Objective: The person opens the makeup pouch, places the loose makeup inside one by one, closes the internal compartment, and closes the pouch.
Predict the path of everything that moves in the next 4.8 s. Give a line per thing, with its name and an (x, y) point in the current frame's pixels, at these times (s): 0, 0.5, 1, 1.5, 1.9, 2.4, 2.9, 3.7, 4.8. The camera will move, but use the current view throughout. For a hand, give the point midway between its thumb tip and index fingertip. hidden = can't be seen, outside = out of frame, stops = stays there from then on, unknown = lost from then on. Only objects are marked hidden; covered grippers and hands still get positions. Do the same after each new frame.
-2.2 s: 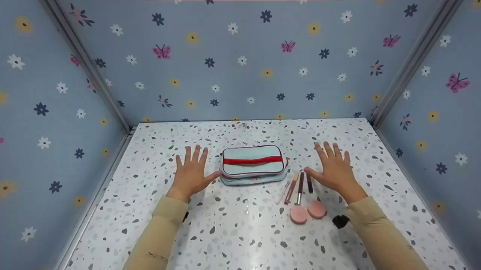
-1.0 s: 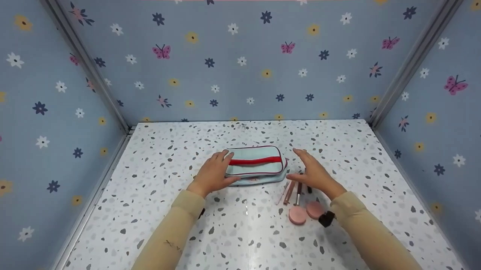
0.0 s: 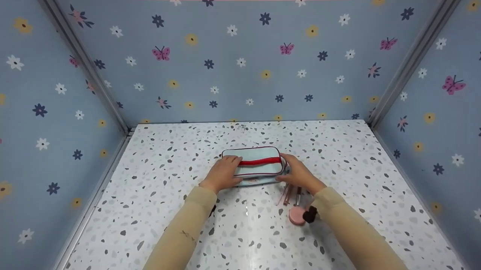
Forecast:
light blue makeup pouch with red trim: (253, 166) (253, 166) (250, 170) (249, 176) (249, 179) stops
left hand: (237, 164) (236, 166) (233, 171) (232, 179) (231, 182) (217, 171) (206, 168) (216, 168) (211, 170)
right hand: (272, 162) (271, 163) (270, 168) (268, 172) (254, 175) (245, 180) stops

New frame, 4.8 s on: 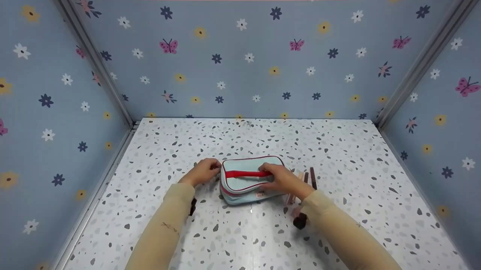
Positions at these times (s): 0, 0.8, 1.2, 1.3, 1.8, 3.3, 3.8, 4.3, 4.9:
left hand: (216, 166) (212, 164) (209, 167) (209, 168) (209, 176) (220, 187) (222, 187) (228, 183) (244, 183)
right hand: (254, 177) (251, 178) (250, 176) (250, 176) (250, 176) (252, 174) (261, 171) stops

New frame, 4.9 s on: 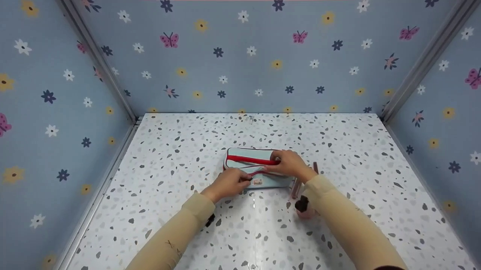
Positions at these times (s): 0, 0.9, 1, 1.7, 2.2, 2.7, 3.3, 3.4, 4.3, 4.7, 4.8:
left hand: (246, 178) (253, 178) (250, 175) (243, 165) (241, 166) (242, 161) stops
right hand: (262, 163) (261, 164) (261, 164) (263, 166) (261, 176) (253, 183) (248, 176) (248, 175) (258, 173) (267, 173) (269, 173)

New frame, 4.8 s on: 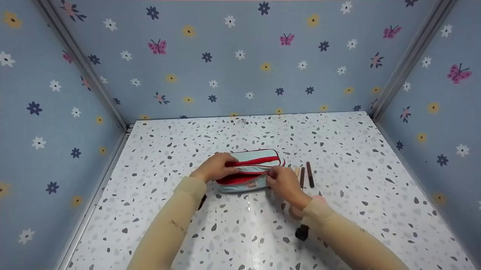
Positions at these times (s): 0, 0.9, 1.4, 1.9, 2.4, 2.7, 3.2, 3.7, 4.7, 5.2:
left hand: (234, 163) (232, 166) (231, 167) (242, 167) (243, 171) (244, 172) (246, 173) stops
right hand: (262, 175) (280, 171) (283, 169) (281, 172) (286, 172) (286, 170) (285, 163) (281, 159) (268, 149) (262, 148)

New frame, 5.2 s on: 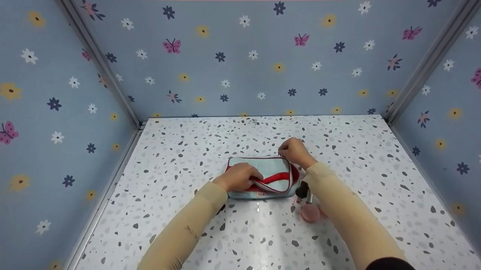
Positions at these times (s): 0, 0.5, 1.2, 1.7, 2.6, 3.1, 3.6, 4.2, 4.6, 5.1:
left hand: (254, 177) (253, 177) (243, 173) (237, 174) (236, 174) (236, 171) (236, 165) (232, 158) (226, 150) (221, 141)
right hand: (273, 149) (274, 149) (277, 154) (279, 162) (276, 174) (277, 173) (278, 167) (278, 161) (277, 153) (279, 148)

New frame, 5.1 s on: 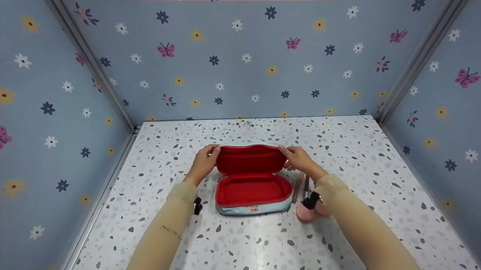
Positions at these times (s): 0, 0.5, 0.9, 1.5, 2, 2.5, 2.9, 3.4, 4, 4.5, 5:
dark brown makeup pencil: (315, 179) (315, 179) (315, 179) (315, 179) (315, 179) (315, 179) (315, 177) (315, 176) (316, 172) (314, 167) (306, 162)
left hand: (216, 143) (216, 148) (217, 159) (217, 158) (218, 158) (219, 156) (219, 157) (219, 157) (218, 153) (215, 147) (215, 147)
right hand: (274, 149) (275, 155) (275, 158) (286, 152) (301, 156) (306, 165) (308, 169) (308, 172) (310, 170) (307, 165) (302, 160)

